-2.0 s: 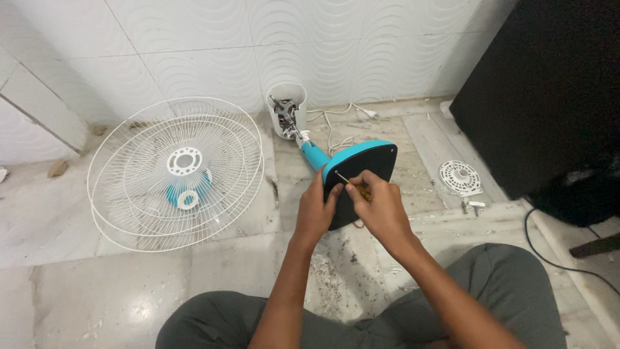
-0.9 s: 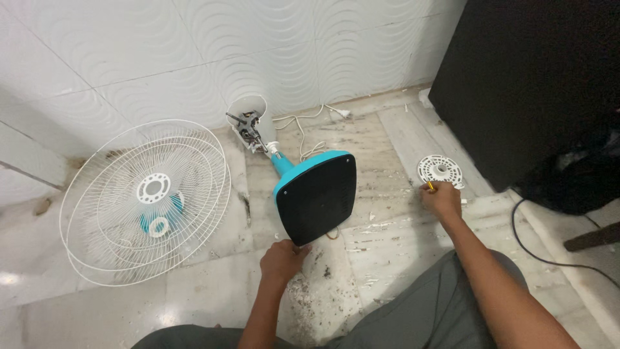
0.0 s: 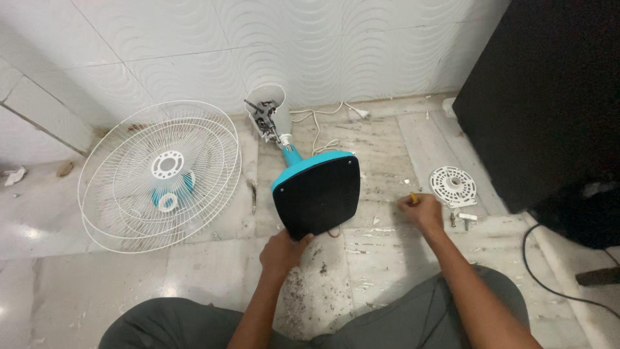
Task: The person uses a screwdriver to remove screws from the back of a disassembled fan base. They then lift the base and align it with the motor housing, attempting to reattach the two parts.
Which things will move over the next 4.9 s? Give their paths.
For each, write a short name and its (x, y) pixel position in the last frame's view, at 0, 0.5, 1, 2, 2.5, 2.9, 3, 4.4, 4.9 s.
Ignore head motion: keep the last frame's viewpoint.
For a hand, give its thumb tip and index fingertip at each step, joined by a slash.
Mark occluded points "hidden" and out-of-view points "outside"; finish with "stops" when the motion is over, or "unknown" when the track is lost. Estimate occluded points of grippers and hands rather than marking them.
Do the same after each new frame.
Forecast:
yellow-handled screwdriver: (414, 199) (364, 211) (366, 211) (365, 215) (365, 229) (364, 226) stops
left hand: (314, 236)/(298, 238) (312, 217)/(302, 203) stops
right hand: (399, 202)/(403, 203) (357, 215)/(359, 213) (355, 215)/(358, 212) (352, 221)/(360, 217) (361, 230)/(366, 228) (360, 229)/(365, 226) (360, 228)/(365, 226) (367, 217)/(361, 234) (358, 229)/(364, 230)

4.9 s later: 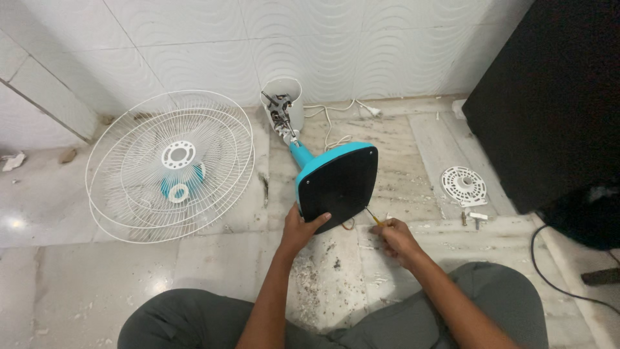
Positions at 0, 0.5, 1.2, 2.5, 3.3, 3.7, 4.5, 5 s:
left hand: (329, 215)/(316, 200) (330, 217)/(316, 198) (330, 216)/(318, 198) (333, 222)/(317, 198) (333, 227)/(322, 210) stops
right hand: (372, 228)/(378, 229) (379, 227)/(384, 233) (374, 231)/(379, 228) (375, 226)/(386, 225) (386, 218)/(379, 227) (379, 220)/(387, 219) (384, 215)/(381, 224) (378, 220)/(385, 220)

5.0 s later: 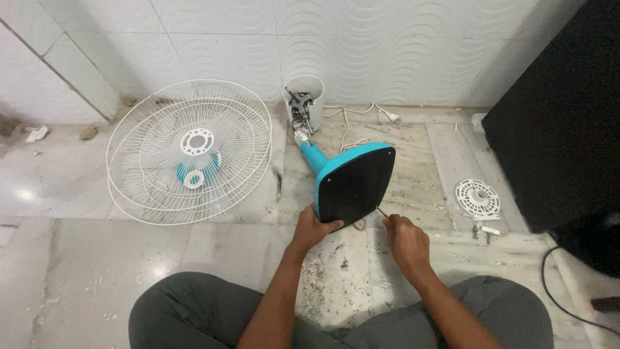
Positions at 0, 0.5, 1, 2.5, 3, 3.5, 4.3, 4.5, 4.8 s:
right hand: (387, 223)/(393, 224) (390, 219)/(385, 224) (387, 223)/(394, 220) (384, 217)/(389, 218) (387, 215)/(380, 227) (387, 215)/(387, 223) (388, 217)/(388, 216) stops

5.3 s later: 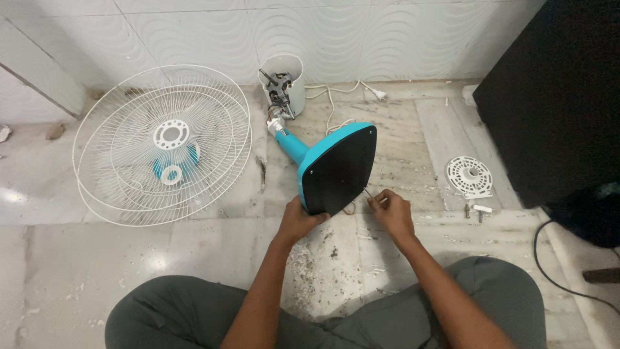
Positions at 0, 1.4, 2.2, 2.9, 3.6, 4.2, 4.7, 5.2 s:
yellow-handled screwdriver: (377, 202) (379, 202) (374, 196) (376, 199) (460, 199) (424, 205) stops
right hand: (369, 199)/(375, 204) (377, 204)/(380, 199) (375, 201)/(376, 199) (374, 199)/(376, 198) (444, 200)/(452, 197) (428, 198)/(427, 190) (442, 181)/(436, 175) (427, 186)/(429, 180)

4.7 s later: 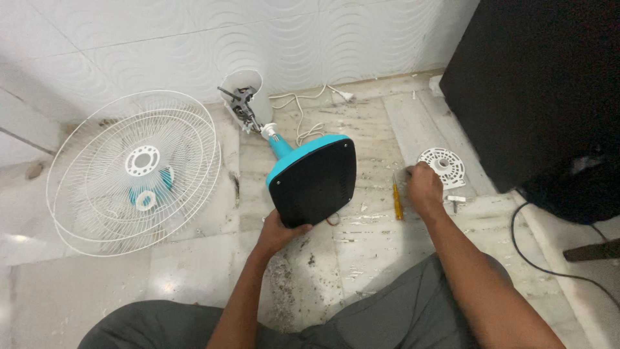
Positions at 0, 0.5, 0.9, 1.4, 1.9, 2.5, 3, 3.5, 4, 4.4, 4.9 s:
teal fan base with black bottom plate: (310, 177) (313, 177) (315, 177) (321, 176) stops
yellow-handled screwdriver: (397, 200) (397, 200) (397, 200) (397, 200) (397, 200) (397, 200) (397, 200) (389, 195) (319, 243) stops
left hand: (311, 228)/(297, 210) (303, 231)/(288, 208) (301, 231)/(290, 208) (298, 234)/(288, 207) (301, 235)/(286, 206) (304, 234)/(292, 211) stops
right hand: (413, 176)/(408, 171) (398, 183)/(399, 177) (315, 237)/(309, 229) (309, 236)/(306, 234) (307, 235)/(307, 232) (310, 233)/(310, 230) (315, 235)/(321, 228) (388, 201)/(399, 197) (323, 251)/(329, 247) (324, 250)/(329, 245) (323, 245)/(326, 242)

